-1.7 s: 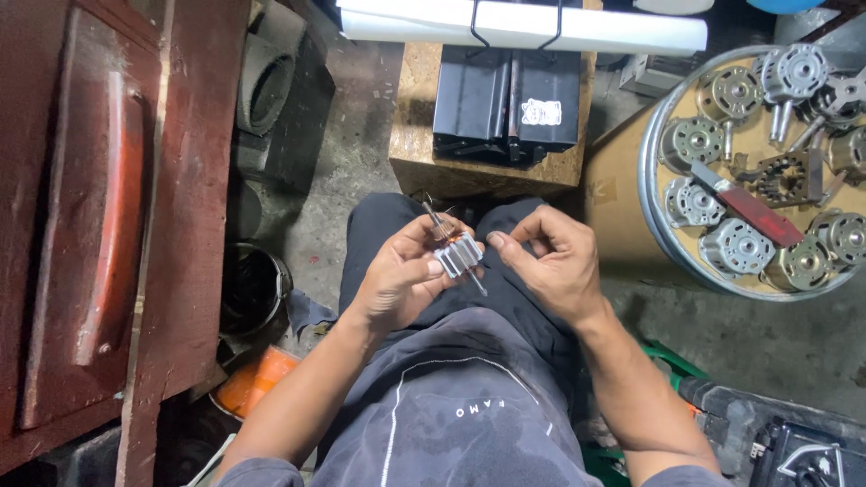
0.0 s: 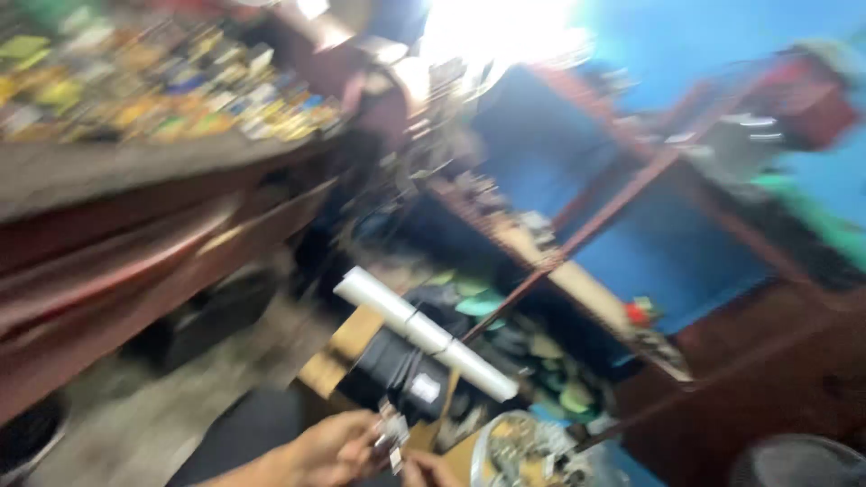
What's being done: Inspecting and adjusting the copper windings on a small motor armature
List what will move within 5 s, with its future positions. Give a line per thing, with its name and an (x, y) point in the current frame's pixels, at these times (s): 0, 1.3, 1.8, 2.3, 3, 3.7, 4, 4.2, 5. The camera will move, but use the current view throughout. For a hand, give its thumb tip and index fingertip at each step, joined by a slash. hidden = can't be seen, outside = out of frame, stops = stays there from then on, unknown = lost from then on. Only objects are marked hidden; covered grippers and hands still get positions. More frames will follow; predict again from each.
small motor armature with copper windings: (391, 436) (440, 353) (435, 365) (434, 383) (434, 395) (430, 406) (430, 407) (428, 407) (419, 379)
left hand: (375, 423)/(373, 436) (429, 354)/(436, 330) (429, 359)/(432, 346) (433, 375)/(431, 367) (434, 413)/(434, 372) (425, 426)/(429, 385) (422, 428)/(427, 386) (420, 428)/(427, 383) (401, 389)/(424, 348)
right hand: (408, 463)/(407, 457) (473, 396)/(465, 388) (456, 396)/(449, 395) (446, 377)/(441, 377) (446, 377)/(450, 380) (455, 382)/(466, 387) (456, 383)/(467, 388) (458, 386)/(469, 391) (450, 399)/(442, 392)

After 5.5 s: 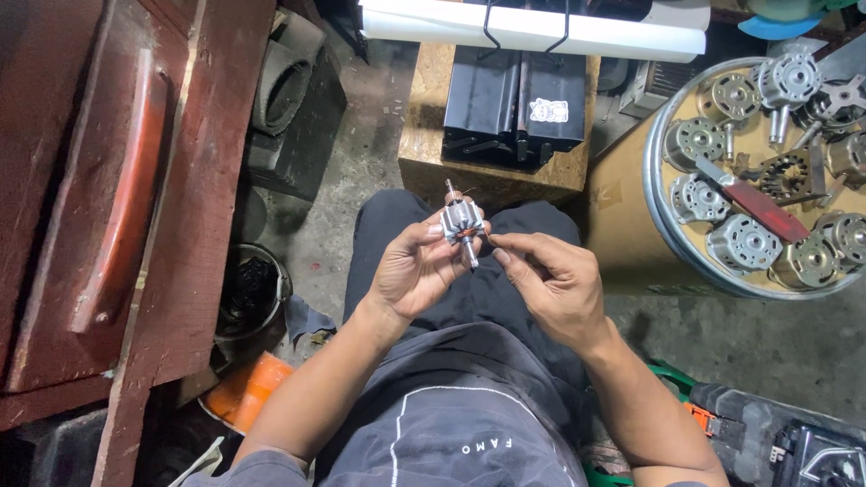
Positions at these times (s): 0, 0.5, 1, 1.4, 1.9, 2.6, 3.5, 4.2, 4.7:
small motor armature with copper windings: (461, 222) (465, 221) (470, 233) (472, 241) (474, 246) (475, 250) (470, 260) (461, 230) (465, 231)
left hand: (441, 229)/(468, 196) (445, 223)/(465, 203) (459, 229)/(463, 226) (468, 235)/(467, 231) (473, 238)/(470, 234) (478, 264)/(479, 225) (457, 272)/(472, 230) (444, 239)/(471, 200) (446, 227)/(461, 215)
right hand: (498, 252)/(488, 242) (498, 257)/(488, 245) (488, 241)/(477, 240) (489, 229)/(487, 233) (489, 224)/(489, 225) (494, 224)/(502, 223) (506, 235)/(518, 242) (501, 260)/(492, 254) (495, 251)/(485, 249)

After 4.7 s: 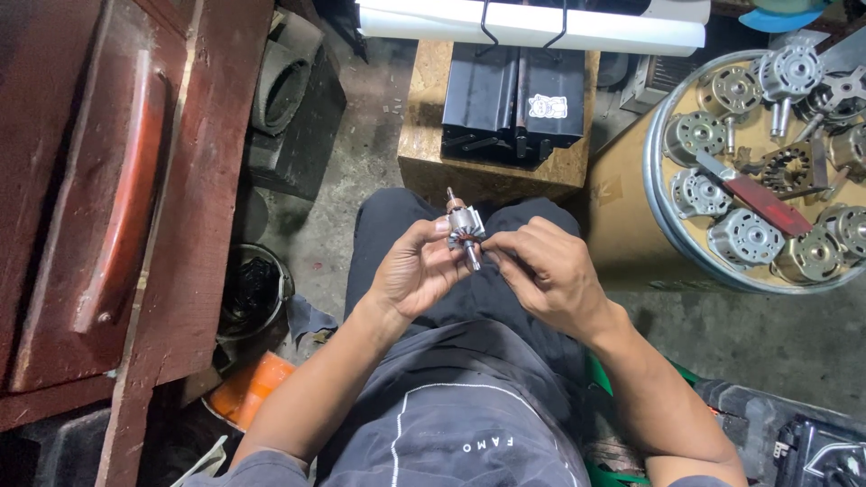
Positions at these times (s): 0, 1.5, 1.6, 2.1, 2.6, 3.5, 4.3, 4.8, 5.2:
small motor armature with copper windings: (464, 227) (476, 246) (475, 246) (474, 256) (466, 251) (464, 225) (466, 239) (469, 241) (473, 249)
left hand: (445, 224)/(461, 212) (474, 262)/(477, 219) (470, 263)/(475, 218) (463, 270)/(477, 226) (447, 262)/(466, 218) (444, 233)/(470, 204) (469, 232)/(468, 224) (473, 231)/(469, 225) (480, 250)/(476, 228)
right hand: (494, 247)/(484, 246) (498, 220)/(509, 223) (501, 223)/(514, 227) (505, 230)/(521, 234) (505, 244)/(515, 249) (499, 254)/(487, 251) (494, 236)/(488, 243) (496, 229)/(494, 230) (494, 221)/(497, 220)

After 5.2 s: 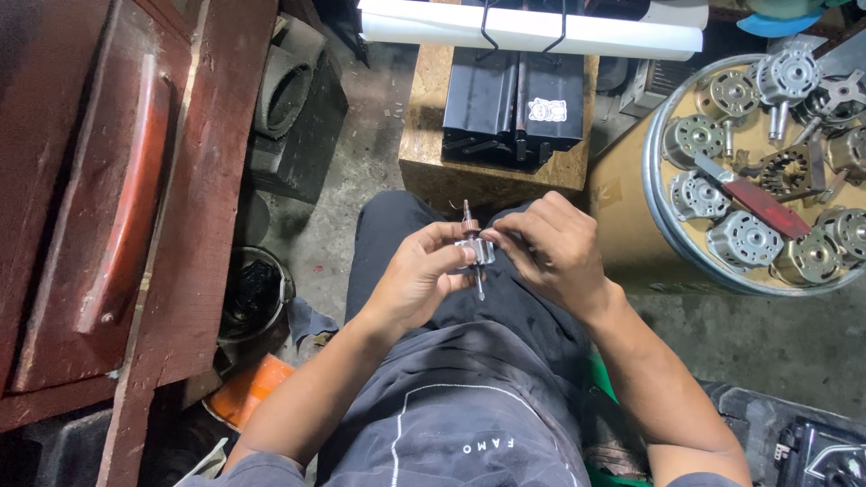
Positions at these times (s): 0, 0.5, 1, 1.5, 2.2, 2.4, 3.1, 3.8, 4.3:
small motor armature with copper windings: (474, 252) (474, 252) (472, 260) (456, 233) (464, 235) (463, 240) (465, 247) (473, 255) (473, 254)
left hand: (480, 252)/(477, 230) (469, 269)/(474, 224) (458, 273)/(471, 230) (438, 246)/(461, 208) (452, 233)/(465, 219) (456, 236)/(462, 228) (465, 239)/(458, 236) (475, 261)/(475, 235) (464, 268)/(473, 226)
right hand: (494, 223)/(497, 223) (502, 225)/(518, 231) (507, 231)/(521, 237) (500, 253)/(495, 248) (490, 249)/(481, 248) (494, 248)/(478, 253) (489, 231)/(491, 234) (490, 224)/(493, 225) (502, 225)/(522, 236)

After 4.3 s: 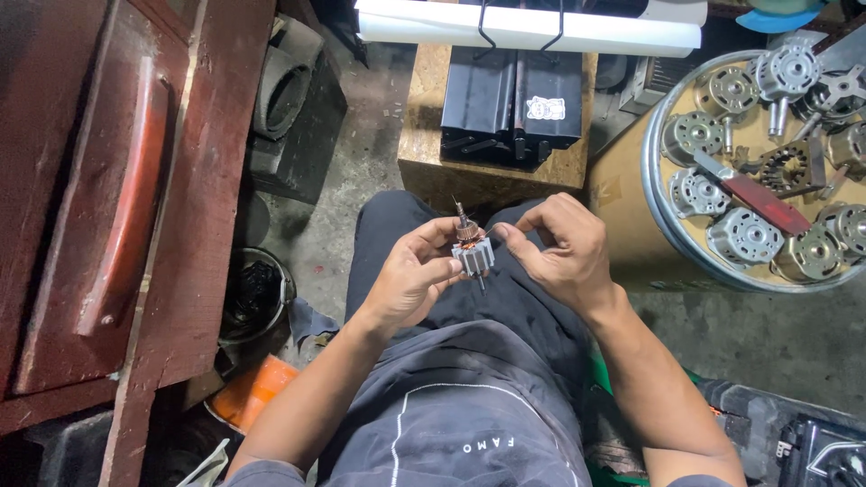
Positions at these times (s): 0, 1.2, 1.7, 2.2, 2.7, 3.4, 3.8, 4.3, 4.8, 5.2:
small motor armature with copper windings: (472, 252) (454, 238) (456, 230) (464, 242) (468, 250) (472, 256) (472, 257) (469, 266) stops
left hand: (463, 266)/(471, 224) (437, 250)/(459, 208) (437, 242)/(459, 212) (455, 241)/(460, 233) (466, 244)/(464, 237) (477, 270)/(474, 235) (469, 274)/(472, 230) (458, 282)/(471, 237) (453, 282)/(470, 241) (450, 280)/(466, 237)
right hand: (501, 223)/(520, 234) (496, 251)/(511, 264) (493, 262)/(500, 268) (484, 252)/(491, 260) (486, 247)/(490, 247) (486, 230)/(497, 233) (499, 226)/(513, 234) (500, 234)/(515, 242) (504, 238)/(520, 247) (506, 243)/(521, 251)

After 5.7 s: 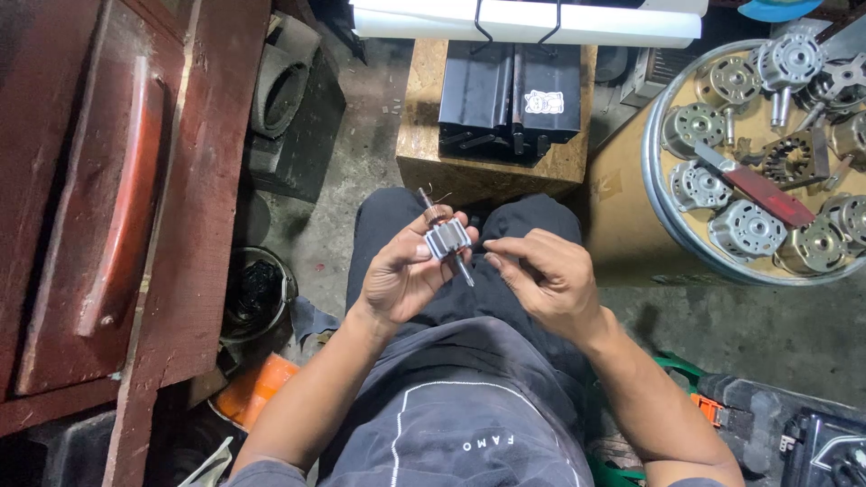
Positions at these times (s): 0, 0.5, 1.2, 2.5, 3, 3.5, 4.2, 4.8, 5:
small motor armature with copper windings: (447, 238) (451, 231) (458, 238) (466, 254) (467, 257) (465, 257) (459, 259) (445, 243) (445, 240)
left hand: (428, 251)/(452, 206) (432, 244)/(456, 204) (450, 239)/(452, 228) (469, 262)/(468, 232) (469, 269)/(471, 234) (453, 271)/(468, 230) (440, 271)/(458, 233) (428, 254)/(452, 212) (429, 253)/(454, 209)
right hand: (493, 253)/(485, 249) (486, 260)/(478, 256) (481, 248)/(474, 250) (482, 227)/(484, 229) (483, 228)/(488, 231) (490, 233)/(505, 242) (494, 241)/(505, 249) (486, 262)/(483, 259) (483, 267)/(479, 262)

